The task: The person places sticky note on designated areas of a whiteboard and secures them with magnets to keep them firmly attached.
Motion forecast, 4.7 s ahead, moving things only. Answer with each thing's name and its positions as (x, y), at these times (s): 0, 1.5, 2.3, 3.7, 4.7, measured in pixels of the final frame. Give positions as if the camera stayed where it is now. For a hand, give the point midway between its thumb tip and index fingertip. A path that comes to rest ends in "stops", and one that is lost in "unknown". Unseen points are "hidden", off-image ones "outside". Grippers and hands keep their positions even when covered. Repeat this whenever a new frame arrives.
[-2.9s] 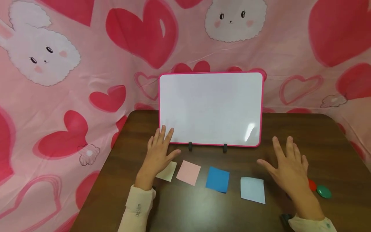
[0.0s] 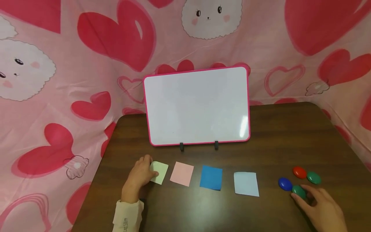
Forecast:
light green sticky note: (158, 173) (161, 168) (163, 159) (163, 141) (161, 127)
left hand: (153, 170) (153, 161) (153, 154) (152, 137) (150, 124)

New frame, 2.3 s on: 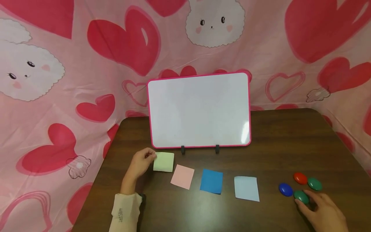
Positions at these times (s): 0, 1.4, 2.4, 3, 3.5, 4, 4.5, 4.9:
light green sticky note: (163, 162) (164, 144) (162, 130) (162, 126) (160, 121) (161, 118) (161, 115) (160, 112)
left hand: (154, 156) (153, 140) (152, 126) (151, 123) (150, 118) (151, 115) (150, 111) (149, 107)

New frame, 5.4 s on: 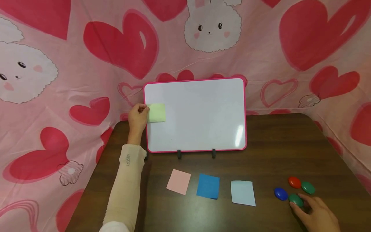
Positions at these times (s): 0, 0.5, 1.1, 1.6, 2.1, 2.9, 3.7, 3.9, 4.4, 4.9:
round green magnet: (296, 200) (296, 200) (296, 200) (296, 200) (296, 200) (296, 200) (296, 200) (296, 200) (293, 199) (289, 188)
left hand: (145, 107) (145, 105) (146, 105) (146, 105) (146, 106) (144, 103) (148, 106) (150, 106) (157, 108) (158, 107)
right hand: (297, 201) (297, 200) (296, 200) (296, 200) (296, 201) (295, 200) (294, 200) (294, 200) (294, 200) (290, 189)

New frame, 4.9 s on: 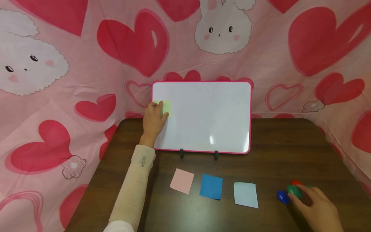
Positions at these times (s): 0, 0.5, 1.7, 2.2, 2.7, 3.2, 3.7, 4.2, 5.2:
round green magnet: (294, 191) (282, 180) (258, 158) (245, 148) (227, 136) (218, 125) (207, 118) (195, 114) (168, 108)
right hand: (296, 192) (282, 183) (259, 160) (245, 150) (226, 138) (217, 126) (207, 120) (194, 116) (167, 108)

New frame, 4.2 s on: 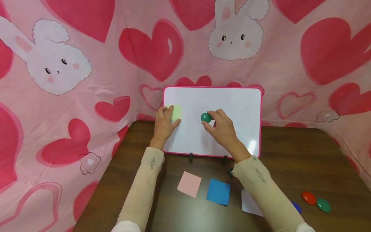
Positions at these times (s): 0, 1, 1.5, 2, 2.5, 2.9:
round green magnet: (206, 118) (179, 111) stops
right hand: (204, 119) (178, 110) (175, 112) (176, 110) (179, 112) (199, 131)

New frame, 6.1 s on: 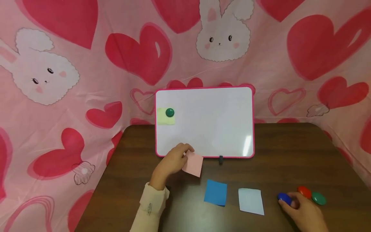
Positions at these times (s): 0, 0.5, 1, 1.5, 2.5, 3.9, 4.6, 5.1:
pink sticky note: (193, 164) (193, 148) (194, 137) (197, 126) (191, 113) stops
left hand: (189, 155) (189, 144) (190, 134) (191, 123) (185, 116) (184, 118) (185, 118) (188, 117)

